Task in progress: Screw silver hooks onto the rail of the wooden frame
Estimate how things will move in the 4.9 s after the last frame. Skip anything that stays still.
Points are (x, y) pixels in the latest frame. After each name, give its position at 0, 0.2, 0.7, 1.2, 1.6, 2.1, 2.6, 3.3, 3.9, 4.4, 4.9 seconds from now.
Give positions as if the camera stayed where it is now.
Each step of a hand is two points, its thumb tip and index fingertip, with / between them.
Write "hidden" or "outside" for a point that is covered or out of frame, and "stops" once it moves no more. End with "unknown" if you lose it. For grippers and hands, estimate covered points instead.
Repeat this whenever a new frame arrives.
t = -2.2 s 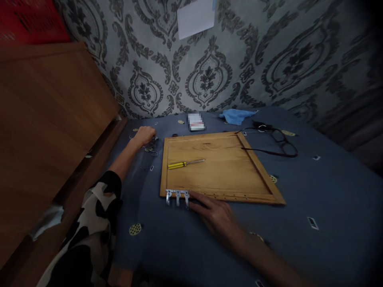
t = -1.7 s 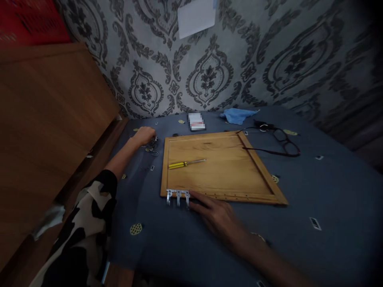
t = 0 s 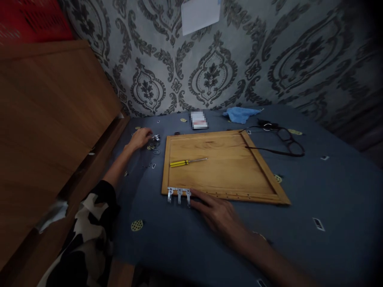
left hand: (153, 138)/(152, 135) (149, 141)/(151, 141) (151, 146)/(152, 147) (148, 140)/(149, 139) (152, 142)/(150, 141) (151, 140)/(150, 139) (152, 138)/(151, 136) (154, 135)/(151, 133) (154, 132)/(152, 130) unknown

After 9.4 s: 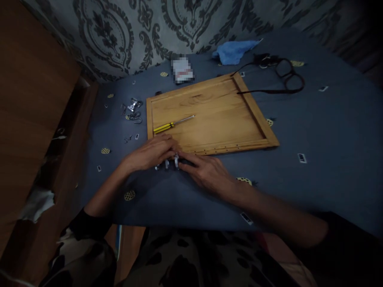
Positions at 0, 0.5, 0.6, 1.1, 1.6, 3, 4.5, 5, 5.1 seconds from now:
left hand: (175, 152)/(172, 155) (176, 151)/(172, 154) (176, 151)/(172, 154) (177, 151)/(175, 154) (180, 151)/(172, 155) (182, 167)/(175, 155) stops
right hand: (189, 167)/(176, 164) (188, 166)/(176, 164) (188, 167)/(176, 165) (187, 167)/(176, 164) (187, 167)/(176, 165) (187, 167)/(176, 165) (189, 160)/(177, 157) stops

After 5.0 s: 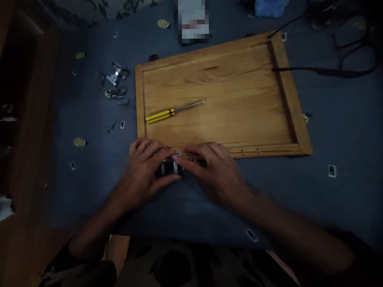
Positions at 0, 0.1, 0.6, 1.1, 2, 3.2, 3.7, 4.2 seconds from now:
right hand: (194, 163)/(173, 158) (194, 163)/(173, 158) (195, 164)/(175, 158) (199, 161)/(181, 157) (197, 161)/(180, 159) unknown

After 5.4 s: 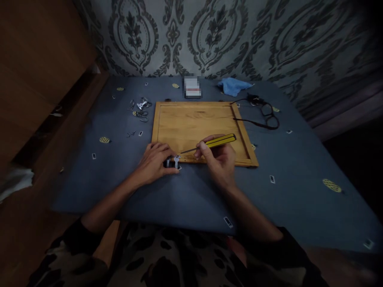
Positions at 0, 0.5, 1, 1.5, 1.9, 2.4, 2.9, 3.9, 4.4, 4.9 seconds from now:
yellow and black screwdriver: (208, 144) (206, 146) (198, 145) (179, 140) (180, 139) (178, 142) (181, 141) (177, 142) (187, 138) (186, 139)
right hand: (199, 142)/(204, 141) (195, 145)/(200, 143) (186, 145)/(192, 144) (167, 143)/(177, 146) (170, 145)/(178, 147) (167, 149)/(177, 145) (169, 147)/(177, 144) (166, 146)/(172, 143) (177, 138)/(186, 138) (175, 139)/(185, 140)

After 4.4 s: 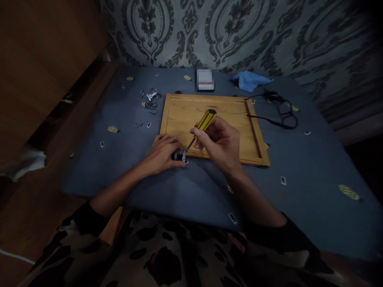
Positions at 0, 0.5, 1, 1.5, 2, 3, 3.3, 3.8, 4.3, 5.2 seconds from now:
yellow and black screwdriver: (200, 130) (198, 131) (196, 130) (193, 131) (201, 132) (197, 134) (195, 132) (195, 133) (189, 133) (197, 130)
right hand: (191, 128)/(198, 130) (188, 130)/(197, 132) (185, 132)/(191, 129) (184, 134)/(189, 130) (188, 133)/(199, 134) (187, 137)/(197, 136) (189, 136)/(186, 128) (184, 139)/(192, 135) (180, 139)/(187, 134) (186, 135)/(192, 130)

